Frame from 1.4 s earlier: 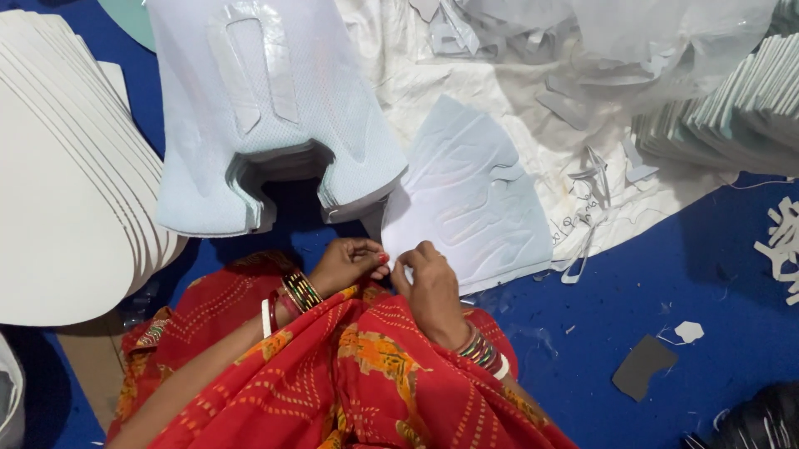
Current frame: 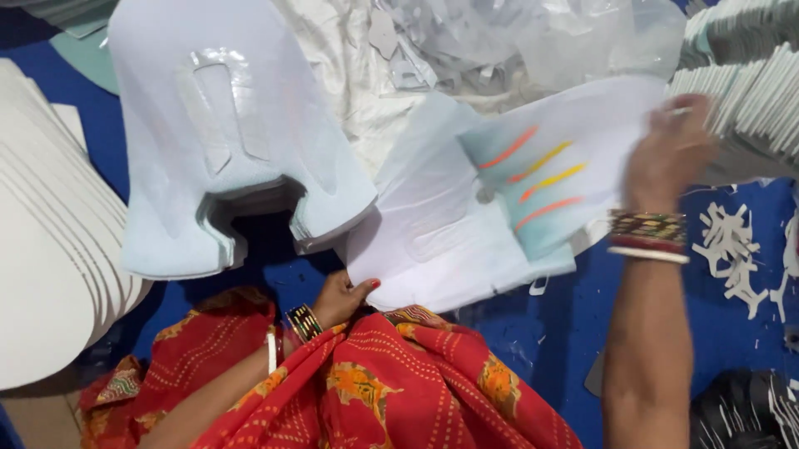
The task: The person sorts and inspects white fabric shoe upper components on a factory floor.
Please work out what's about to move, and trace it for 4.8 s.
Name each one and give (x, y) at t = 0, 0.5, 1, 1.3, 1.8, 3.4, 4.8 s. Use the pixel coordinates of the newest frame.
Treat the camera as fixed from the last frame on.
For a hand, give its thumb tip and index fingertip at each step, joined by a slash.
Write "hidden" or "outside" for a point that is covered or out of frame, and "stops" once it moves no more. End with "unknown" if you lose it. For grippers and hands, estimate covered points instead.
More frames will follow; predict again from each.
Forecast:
white and mint fabric shoe upper with orange and yellow stripes: (518, 193) (544, 193) (600, 193) (554, 227) (303, 224) (231, 129) (231, 129)
left hand: (373, 281)/(368, 285) (365, 297)/(342, 252) (496, 359)/(478, 214) (379, 315)/(435, 242) (274, 283)/(305, 265) (63, 223)/(52, 198) (204, 235)/(220, 201)

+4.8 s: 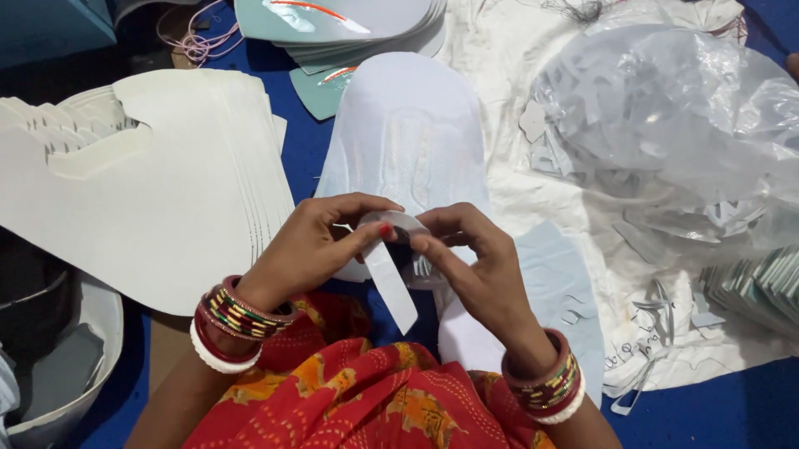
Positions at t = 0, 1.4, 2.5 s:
white U-shaped reinforcement strip: (390, 256) (370, 262) (413, 151)
left hand: (384, 232)/(398, 213) (358, 227)/(370, 211) (395, 126)/(399, 107)
right hand: (419, 243)/(423, 219) (400, 267)/(388, 262) (440, 121)/(438, 109)

